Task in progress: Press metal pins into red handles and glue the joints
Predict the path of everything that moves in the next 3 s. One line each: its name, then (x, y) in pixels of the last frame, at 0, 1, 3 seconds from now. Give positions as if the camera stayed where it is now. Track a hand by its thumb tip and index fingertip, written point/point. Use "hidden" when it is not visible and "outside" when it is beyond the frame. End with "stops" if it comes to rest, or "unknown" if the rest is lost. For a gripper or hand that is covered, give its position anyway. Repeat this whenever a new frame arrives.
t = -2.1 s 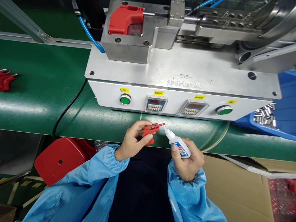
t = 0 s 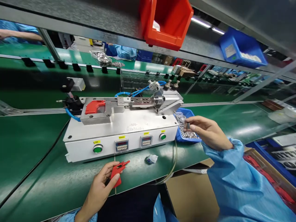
red plastic handle: (117, 172) (118, 160) (102, 99)
metal pin: (188, 125) (108, 95) hidden
left hand: (117, 171)/(117, 163) (117, 163)/(116, 155) (100, 105)/(96, 103)
right hand: (188, 126)/(184, 121) (111, 96)/(108, 98) (171, 148)/(170, 150)

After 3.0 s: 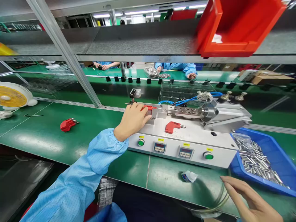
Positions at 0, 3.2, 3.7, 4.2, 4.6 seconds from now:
red plastic handle: (149, 109) (143, 112) stops
right hand: (222, 180)/(218, 183) (183, 168)/(184, 169) unknown

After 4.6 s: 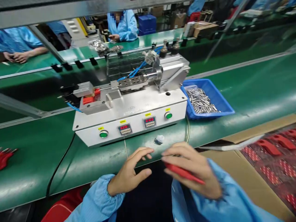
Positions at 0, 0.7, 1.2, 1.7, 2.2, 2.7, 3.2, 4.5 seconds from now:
red plastic handle: (183, 173) (130, 148) (127, 150) stops
white glue bottle: (159, 140) (159, 139) (148, 145) (150, 148) (150, 147) (152, 147) (151, 145) (156, 147)
left hand: (150, 168)/(153, 154) (131, 152)/(128, 146) stops
right hand: (171, 166)/(164, 160) (155, 143)/(156, 138) (144, 146)/(144, 146) (144, 148)/(146, 146) (144, 147)/(145, 145) (145, 146)/(147, 146) (147, 143)/(149, 148) (150, 146)/(152, 146)

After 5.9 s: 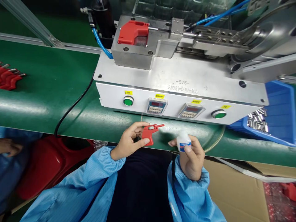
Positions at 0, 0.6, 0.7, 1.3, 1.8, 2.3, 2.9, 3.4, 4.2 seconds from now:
red plastic handle: (132, 31) (132, 31) (132, 31) (132, 31) (132, 31) (132, 31) (137, 32) (180, 71) (186, 76)
red plastic handle: (148, 134) (132, 134) (131, 134) (133, 134) (141, 131) (139, 129) (140, 130) (139, 133) (147, 26)
metal pin: hidden hidden hidden (276, 125) outside (161, 15) hidden hidden hidden
left hand: (151, 139)/(149, 126) (137, 134)/(133, 125) (137, 134)/(133, 125) (138, 135)/(136, 127) (142, 133)/(145, 126) (140, 133)/(144, 125) (140, 133)/(144, 126) (144, 135)/(146, 129) (146, 28)/(141, 37)
right hand: (184, 142)/(180, 138) (194, 150)/(196, 139) (230, 144)/(226, 140) (263, 116)/(274, 125) outside (167, 15)/(160, 20) (145, 24)/(140, 30) (197, 63)/(193, 64) (253, 129)/(246, 120)

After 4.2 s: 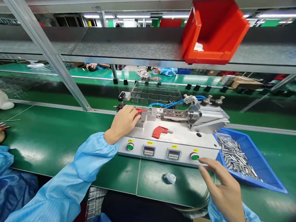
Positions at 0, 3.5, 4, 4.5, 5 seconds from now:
red plastic handle: (138, 111) hidden (133, 115) stops
right hand: (199, 164)/(196, 158) (174, 179)/(176, 184) outside outside outside

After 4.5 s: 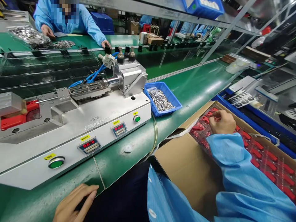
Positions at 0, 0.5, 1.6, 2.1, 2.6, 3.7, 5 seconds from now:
red plastic handle: hidden (194, 132) (96, 162) (98, 167) stops
white glue bottle: (127, 149) (127, 149) (127, 144) (134, 147) (128, 153) (128, 155) (127, 148)
right hand: (207, 115)/(207, 116) (194, 133)/(190, 129) (122, 149)/(122, 139) (126, 152)/(126, 145) (116, 158)/(118, 151) (117, 158)/(120, 152) (124, 151)/(125, 145)

